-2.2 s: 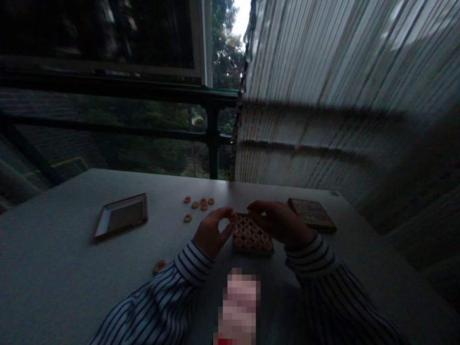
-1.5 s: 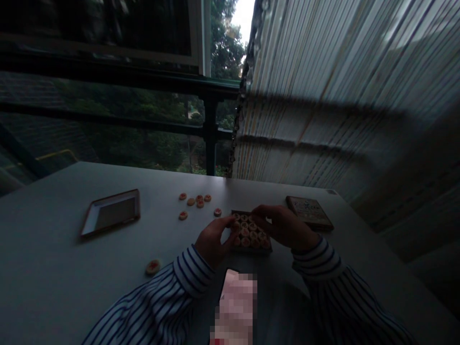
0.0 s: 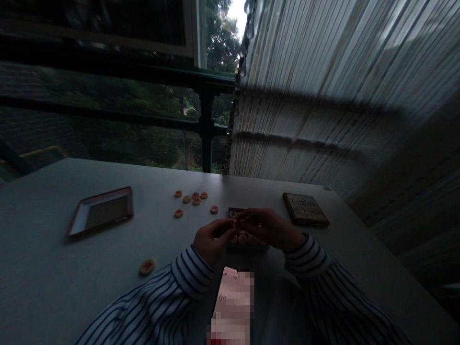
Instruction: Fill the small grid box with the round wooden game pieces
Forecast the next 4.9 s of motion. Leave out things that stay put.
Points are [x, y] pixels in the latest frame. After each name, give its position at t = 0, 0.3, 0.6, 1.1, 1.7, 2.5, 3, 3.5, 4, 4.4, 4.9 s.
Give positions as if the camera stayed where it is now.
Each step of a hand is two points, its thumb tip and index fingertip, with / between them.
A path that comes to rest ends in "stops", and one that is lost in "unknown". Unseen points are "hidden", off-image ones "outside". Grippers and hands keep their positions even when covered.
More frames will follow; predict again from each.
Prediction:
round wooden game piece: [236, 225] [236, 225] [238, 225] [250, 222] [253, 224] stops
right hand: [242, 226]/[236, 223] [240, 231]/[235, 225] [243, 232]/[238, 227] [251, 226]/[249, 222] [254, 229]/[254, 227] [255, 230]/[255, 229] [256, 231]/[254, 231] stops

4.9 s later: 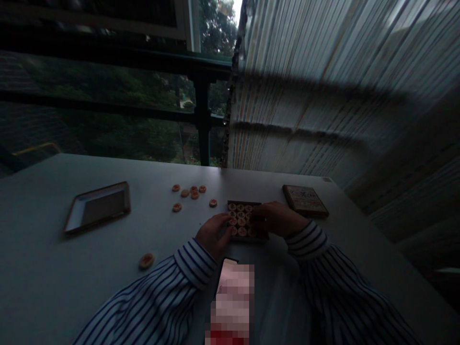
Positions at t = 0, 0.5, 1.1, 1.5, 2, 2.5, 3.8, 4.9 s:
left hand: [230, 228]/[233, 218] [229, 226]/[231, 216] [214, 208]/[215, 202] [188, 192]/[188, 188] [148, 198]/[152, 194] [145, 212]/[150, 208] [153, 266]/[155, 247] [151, 260]/[153, 250]
right hand: [256, 224]/[253, 225] [259, 211]/[257, 211] [263, 199]/[261, 200] [259, 202]/[257, 203] [256, 205]/[254, 208] [245, 212]/[239, 208] [180, 259]/[172, 254] [181, 252]/[174, 248]

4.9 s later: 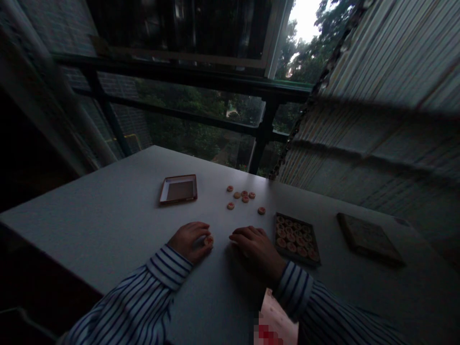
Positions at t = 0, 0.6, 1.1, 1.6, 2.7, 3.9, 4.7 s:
round wooden game piece: [208, 240] [212, 240] [214, 239] [225, 235] [269, 223] [285, 228] [286, 233]
left hand: [209, 243]/[211, 235] [212, 245]/[213, 235] [215, 243]/[216, 233] [226, 239]/[228, 230] [269, 229]/[270, 217] [283, 233]/[286, 222] [285, 239]/[287, 227]
right hand: [236, 246]/[229, 240] [241, 238]/[233, 234] [246, 234]/[237, 229] [268, 227]/[257, 221] [310, 225]/[298, 218] [314, 223]/[305, 216] [306, 228]/[300, 227]

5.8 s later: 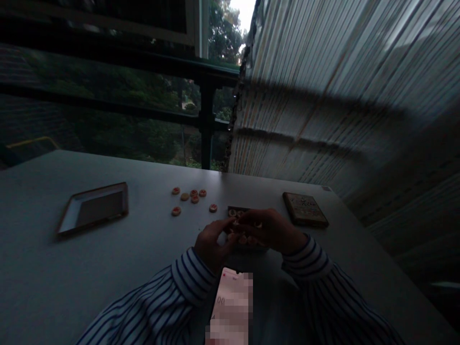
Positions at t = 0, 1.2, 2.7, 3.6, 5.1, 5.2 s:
round wooden game piece: [234, 226] [238, 227] [239, 223] [258, 216] [262, 224] [262, 224]
left hand: [237, 234]/[236, 221] [238, 230]/[237, 225] [236, 226]/[234, 222] [228, 229]/[230, 220] stops
right hand: [241, 229]/[237, 226] [243, 229]/[237, 227] [241, 234]/[237, 227] [259, 222]/[254, 218] [261, 230]/[263, 231] [261, 230]/[263, 231]

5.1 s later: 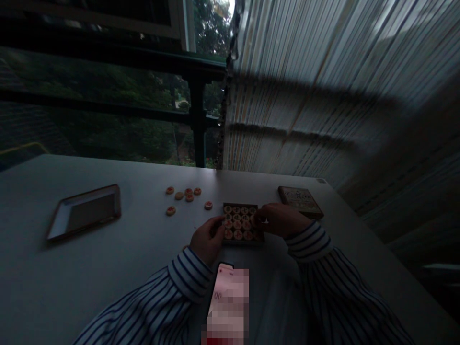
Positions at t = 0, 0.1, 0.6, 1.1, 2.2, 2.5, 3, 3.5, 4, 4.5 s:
left hand: [226, 226]/[227, 218] [226, 226]/[227, 218] [227, 226]/[227, 218] [227, 226]/[227, 219] [227, 227]/[227, 220] [227, 227]/[226, 220] [213, 213]/[214, 207] [195, 195]/[197, 192] [168, 191]/[169, 189] [163, 198]/[163, 194]
right hand: [257, 224]/[259, 224] [257, 224]/[259, 224] [263, 224]/[257, 224] [264, 224]/[258, 225] [262, 224]/[258, 224] [262, 213]/[258, 213] [264, 194]/[260, 193] [260, 201]/[256, 202] [262, 192]/[255, 186] [251, 196]/[246, 191]

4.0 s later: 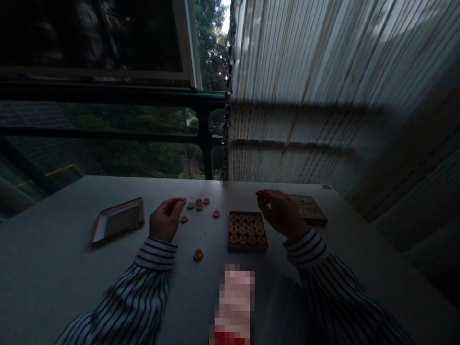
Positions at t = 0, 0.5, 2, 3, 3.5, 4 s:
round wooden game piece: [184, 219] [184, 219] [185, 217] [192, 212] [199, 215] [208, 221]
left hand: [182, 201]/[183, 199] [178, 208]/[178, 204] [187, 217]/[187, 217] [197, 213]/[194, 209] [205, 218]/[202, 214] [214, 224]/[212, 222]
right hand: [262, 199]/[256, 195] [252, 203]/[248, 199] [209, 226]/[203, 220] [211, 221]/[206, 215] [222, 216]/[216, 212] [228, 220]/[223, 219]

